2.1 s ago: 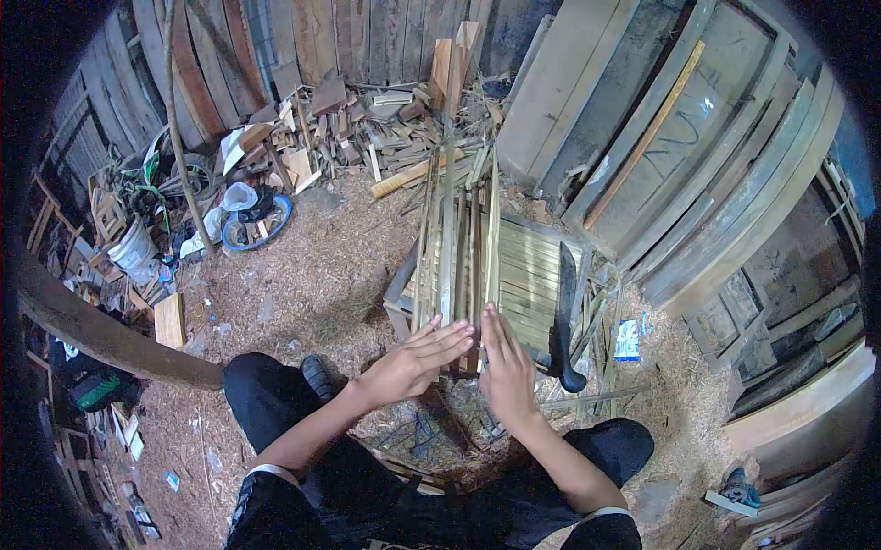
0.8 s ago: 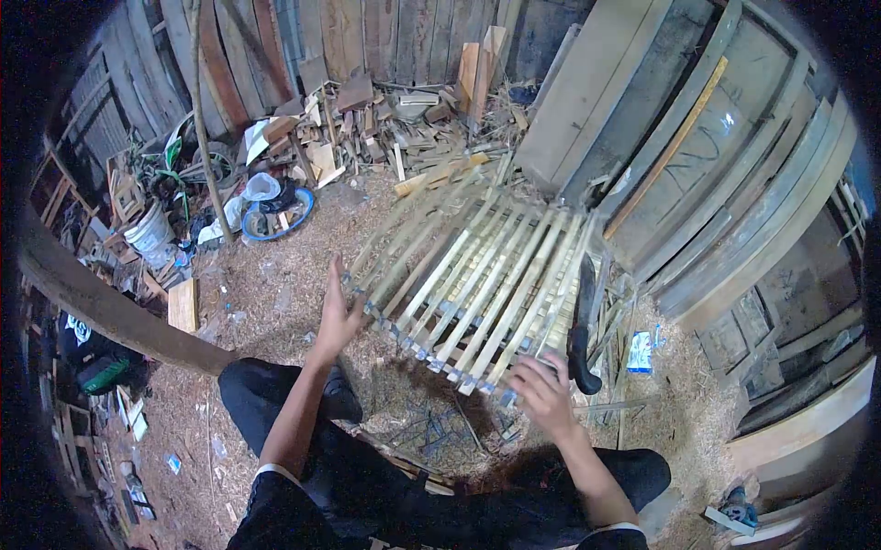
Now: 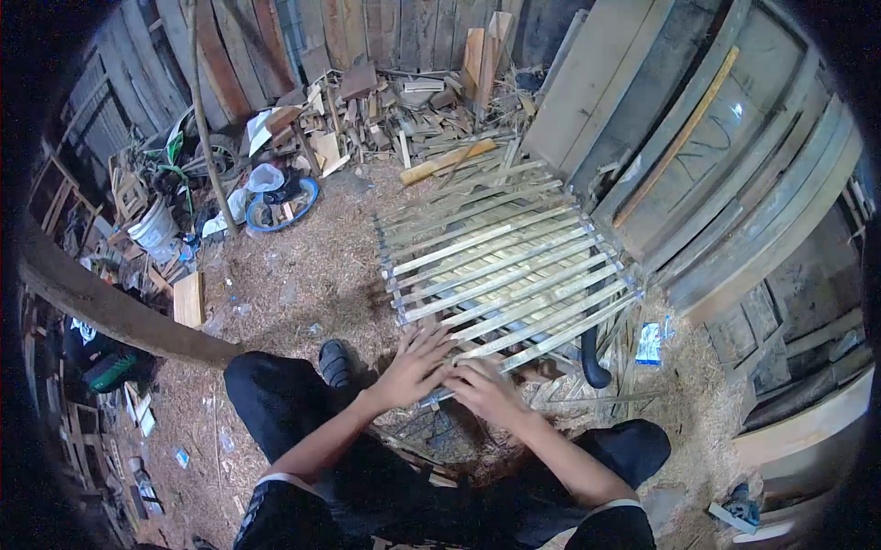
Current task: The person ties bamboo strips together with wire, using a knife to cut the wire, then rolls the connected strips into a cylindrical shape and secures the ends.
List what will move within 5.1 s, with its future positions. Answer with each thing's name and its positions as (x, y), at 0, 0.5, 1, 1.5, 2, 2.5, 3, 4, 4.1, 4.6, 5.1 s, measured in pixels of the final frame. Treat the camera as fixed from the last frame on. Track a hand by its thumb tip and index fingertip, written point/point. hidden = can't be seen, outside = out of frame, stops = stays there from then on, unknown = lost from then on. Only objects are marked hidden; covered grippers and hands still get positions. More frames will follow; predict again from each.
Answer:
mat of tied bamboo strips: (502, 275) (508, 274) (504, 279) (493, 275) (483, 273) (477, 248) (477, 239) stops
left hand: (449, 374)/(454, 340) (487, 381)/(515, 342) (420, 375)/(461, 351) (432, 357)/(460, 336) (422, 351)/(445, 324) (450, 321)/(469, 279) (453, 301)/(482, 255) (454, 299)/(471, 243) (444, 294)/(467, 241) (446, 287)/(470, 228) (445, 287)/(471, 226)
right hand: (456, 395)/(448, 382) (568, 359)/(599, 321) (589, 359)/(618, 327) (591, 365)/(595, 349) (552, 354)/(544, 338) (553, 297)/(547, 286) (515, 306)/(519, 259) (505, 281)/(499, 245) (501, 283)/(498, 238) (512, 278)/(492, 241) (519, 279)/(499, 236)

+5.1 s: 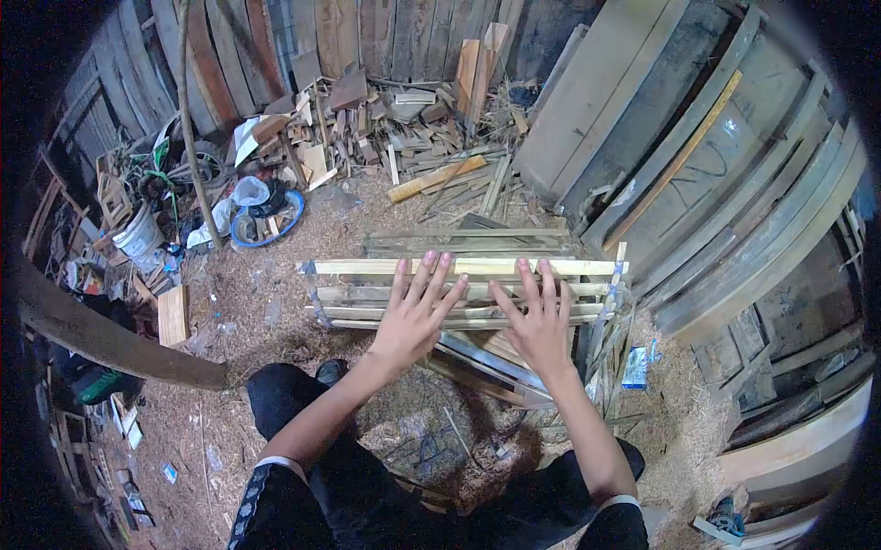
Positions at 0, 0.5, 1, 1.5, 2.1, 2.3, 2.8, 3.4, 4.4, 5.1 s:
mat of tied bamboo strips: (468, 282) (458, 308) (461, 305) (456, 305) (457, 302) (458, 302) (459, 295) (451, 292) (440, 311) (452, 315)
left hand: (434, 329)/(464, 272) (423, 367)/(461, 303) (437, 367)/(467, 297) (437, 367)/(464, 297) (444, 304)/(446, 277) (447, 297)/(448, 275) (444, 298)/(448, 275) (443, 300)/(446, 275) (397, 295)/(390, 262) (332, 275)/(333, 264)
right hand: (510, 323)/(492, 283) (497, 370)/(482, 307) (498, 360)/(486, 288) (487, 360)/(481, 293) (455, 256)/(462, 245) (452, 262)/(461, 252) (448, 262)/(461, 250) (461, 282)/(465, 250) (457, 303)/(455, 277) (473, 310)/(470, 285)

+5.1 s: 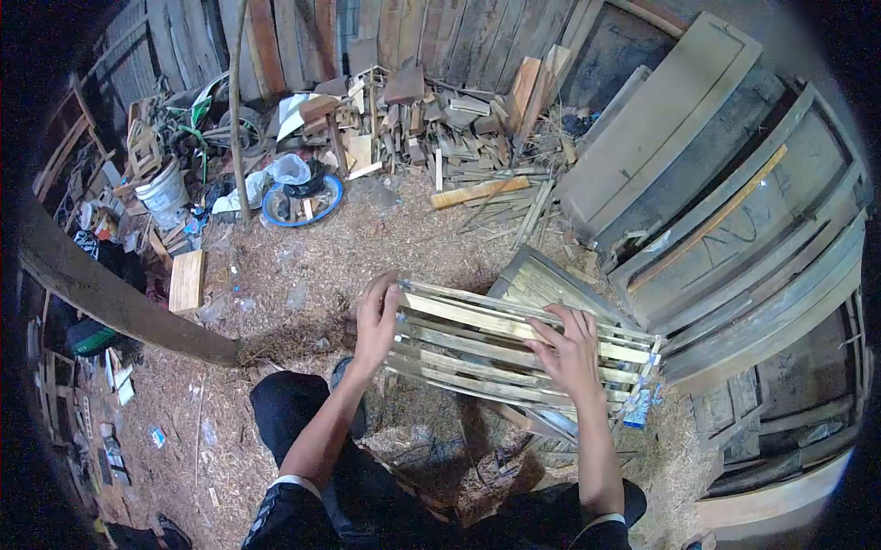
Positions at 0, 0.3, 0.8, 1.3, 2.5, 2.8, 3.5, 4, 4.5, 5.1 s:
mat of tied bamboo strips: (509, 346) (511, 351) (522, 360) (543, 369) (542, 372) (537, 372) (556, 416) (553, 434) (543, 439) (552, 445)
left hand: (394, 287)/(394, 274) (405, 277)/(400, 276) (398, 278)/(396, 278) (391, 284)/(392, 282) (444, 310)/(437, 281) (560, 385)/(581, 355) (555, 411)/(571, 381) (533, 432)/(537, 408) (489, 459)/(492, 421) (508, 470)/(541, 434)
right hand: (528, 344)/(530, 321) (526, 348)/(530, 326) (529, 354)/(535, 330) (656, 370)/(683, 356) (656, 366)/(660, 365) (654, 368)/(658, 365) (638, 388)/(654, 390) (604, 401)/(634, 384) (507, 450)/(533, 420) (498, 473)/(529, 441)

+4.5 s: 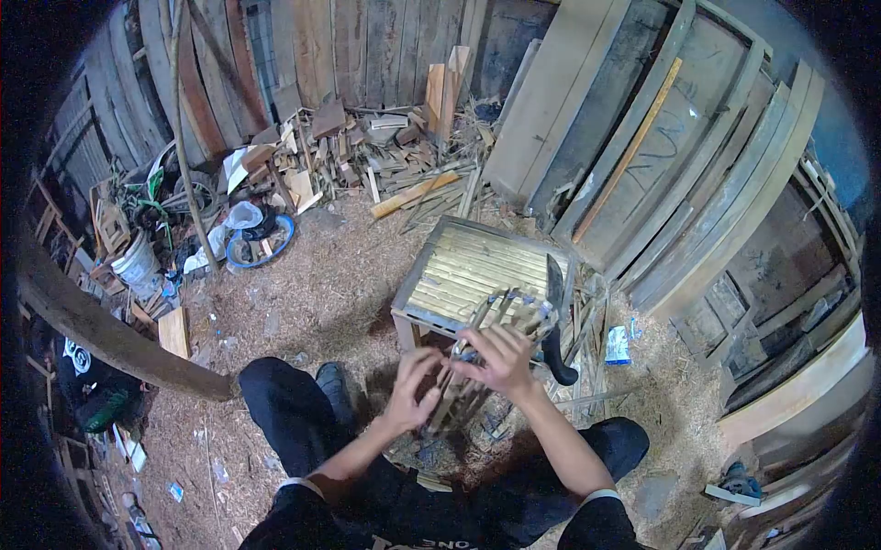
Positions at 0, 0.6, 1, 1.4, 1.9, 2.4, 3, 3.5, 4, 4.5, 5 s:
mat of tied bamboo strips: (482, 355) (491, 357) (479, 358) (462, 356) (444, 356) (423, 355) (381, 334) stops
left hand: (442, 390)/(435, 353) (454, 388)/(476, 348) (440, 393)/(446, 364) (426, 409)/(418, 378) (420, 413)/(408, 385) (396, 425)/(379, 393) (375, 398)/(360, 375) (381, 390)/(365, 371) (384, 385)/(363, 370) (383, 380)/(379, 359) (388, 377)/(376, 359)
right hand: (444, 365)/(460, 332) (454, 401)/(466, 355) (468, 418)/(488, 389) (459, 418)/(476, 391) (450, 416)/(460, 386) (446, 428)/(447, 393) (406, 397)/(406, 370) (405, 393)/(403, 367) stops

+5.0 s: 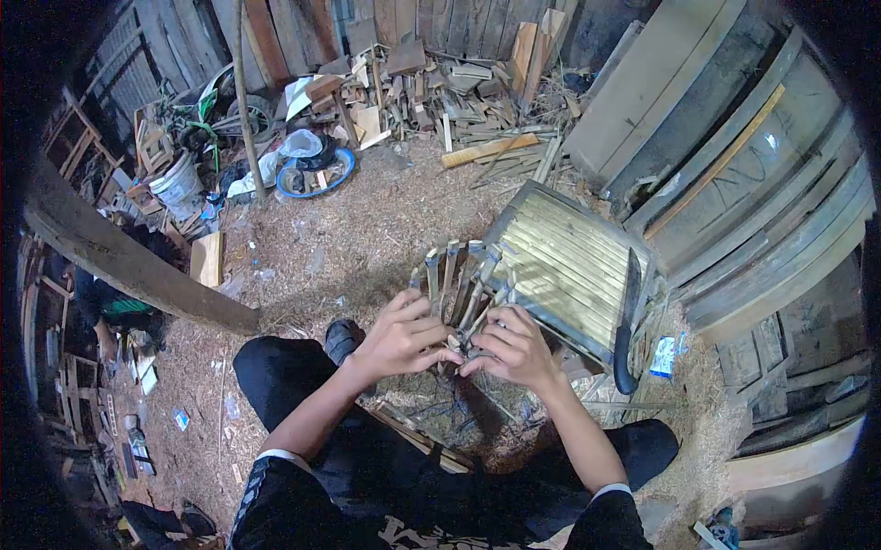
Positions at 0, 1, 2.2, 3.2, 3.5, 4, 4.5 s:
left hand: (454, 358)/(443, 335) (460, 361)/(454, 335) (463, 371)/(478, 334) (459, 363)/(458, 330) (456, 358)/(462, 324) (463, 355)/(469, 323) (466, 352)/(475, 326)
right hand: (466, 374)/(474, 340) (471, 365)/(482, 337) (475, 358)/(479, 333) (472, 345)/(476, 327) (471, 344)/(473, 325) stops

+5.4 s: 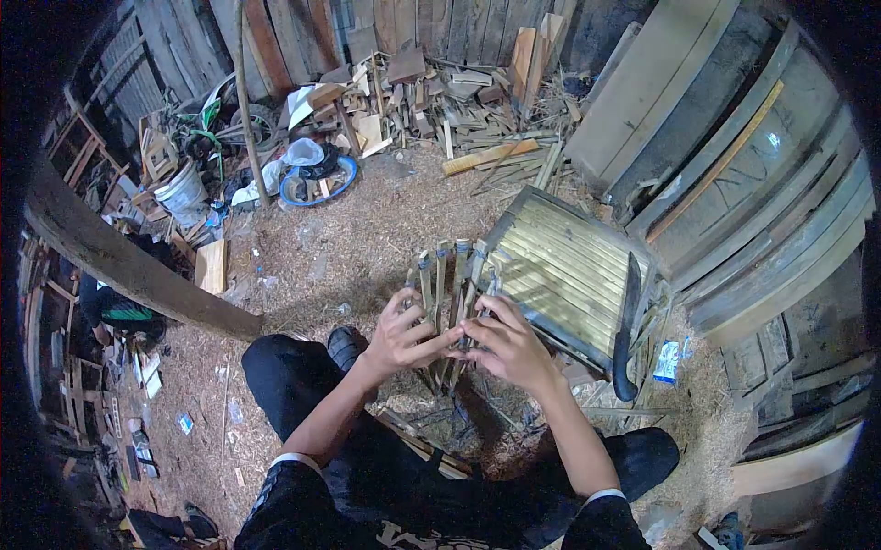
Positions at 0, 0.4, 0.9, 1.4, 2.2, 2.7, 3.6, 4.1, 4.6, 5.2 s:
left hand: (457, 353)/(465, 330) (455, 347)/(458, 322) (454, 352)/(454, 326) (454, 349)/(464, 318) (448, 348)/(448, 321) (455, 350)/(461, 326) (445, 345)/(457, 322) (449, 353)/(458, 333) (450, 353)/(461, 333) (455, 361)/(466, 340)

